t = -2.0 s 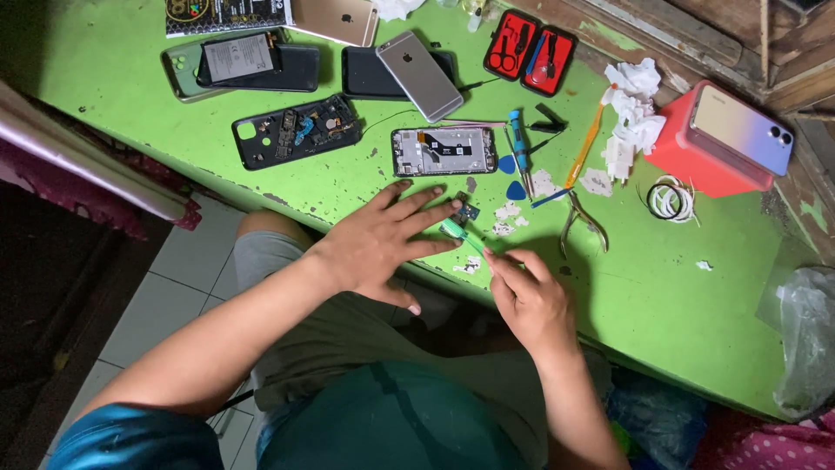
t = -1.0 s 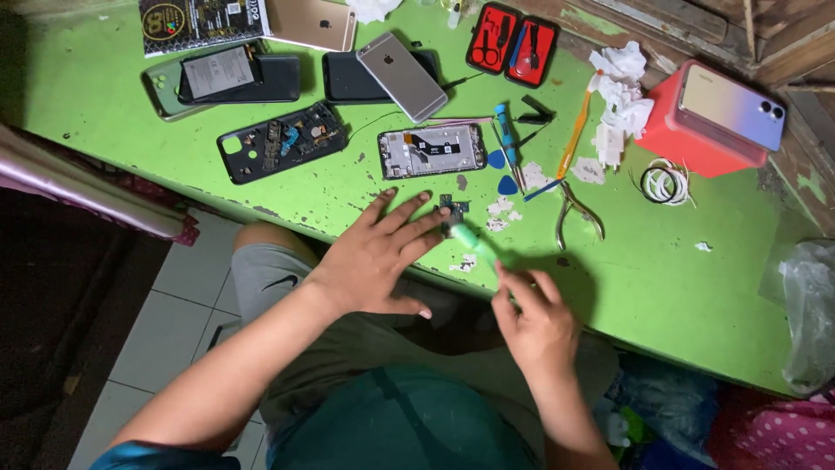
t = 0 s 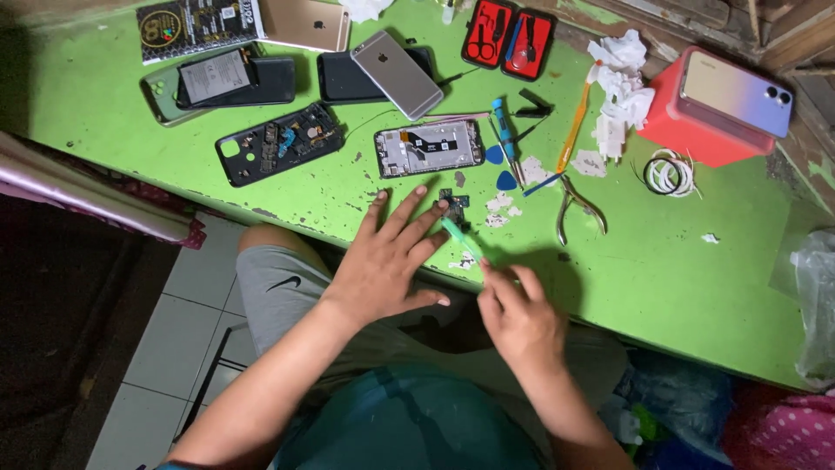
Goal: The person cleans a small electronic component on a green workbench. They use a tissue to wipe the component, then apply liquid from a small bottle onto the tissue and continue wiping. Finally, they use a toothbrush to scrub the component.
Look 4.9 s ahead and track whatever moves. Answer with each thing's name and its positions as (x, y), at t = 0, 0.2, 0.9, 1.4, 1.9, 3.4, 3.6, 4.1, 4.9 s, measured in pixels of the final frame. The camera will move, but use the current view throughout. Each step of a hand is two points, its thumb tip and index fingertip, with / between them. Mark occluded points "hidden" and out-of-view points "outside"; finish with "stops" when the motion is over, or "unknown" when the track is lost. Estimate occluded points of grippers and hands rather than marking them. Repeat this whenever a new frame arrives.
green toothbrush: (467, 244) (473, 234) (469, 225) (467, 214) (470, 206) (463, 203) (467, 211) (468, 216) (473, 225)
left hand: (452, 305)/(445, 233) (452, 296)/(447, 232) (454, 282)/(454, 228) (448, 276)/(455, 228) stops
right hand: (494, 281)/(485, 269) (499, 274)/(488, 261) (496, 260)/(488, 249) (498, 251)/(486, 238) (500, 235)/(488, 227) (487, 228)/(480, 222) (491, 230)/(485, 223) (494, 240)/(490, 232) (500, 250)/(495, 241)

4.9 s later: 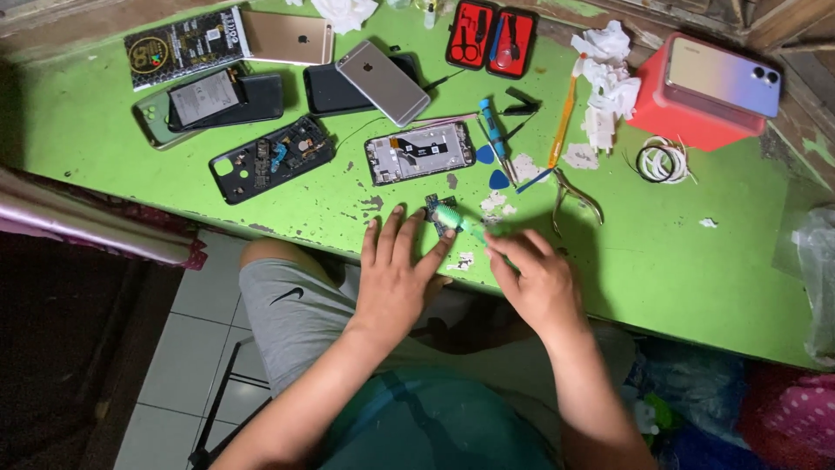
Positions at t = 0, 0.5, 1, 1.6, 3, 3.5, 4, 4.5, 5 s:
green toothbrush: (467, 226) (473, 220) (480, 245) (475, 244) (457, 226) (441, 226) (444, 226) (448, 236) (474, 224)
left hand: (446, 280)/(453, 233) (442, 282)/(454, 233) (430, 276)/(435, 220) (429, 276)/(435, 222) (437, 275)/(448, 232) stops
right hand: (495, 249)/(490, 241) (498, 247)/(494, 240) (501, 284)/(492, 273) (495, 284)/(486, 274) (485, 261)/(473, 250) (472, 259)/(462, 253) (482, 256)/(470, 253) (482, 263)/(470, 254) (507, 255)/(499, 248)

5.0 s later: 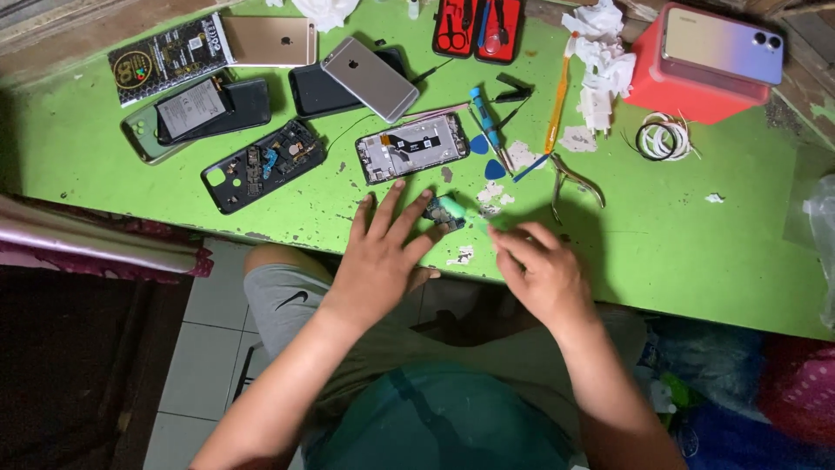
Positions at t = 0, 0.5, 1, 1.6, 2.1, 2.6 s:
green toothbrush: (470, 217) (476, 219) (478, 243) (485, 249) (476, 238) (467, 234)
left hand: (436, 274)/(445, 229) (438, 274)/(441, 222) (432, 275)/(446, 217) (431, 277)/(440, 222) (437, 287)/(436, 238) (430, 289)/(423, 248)
right hand: (506, 246)/(497, 239) (506, 252)/(495, 243) (506, 279)/(498, 274) (519, 283)/(508, 272) (498, 281)/(488, 271) (492, 275)/(481, 267)

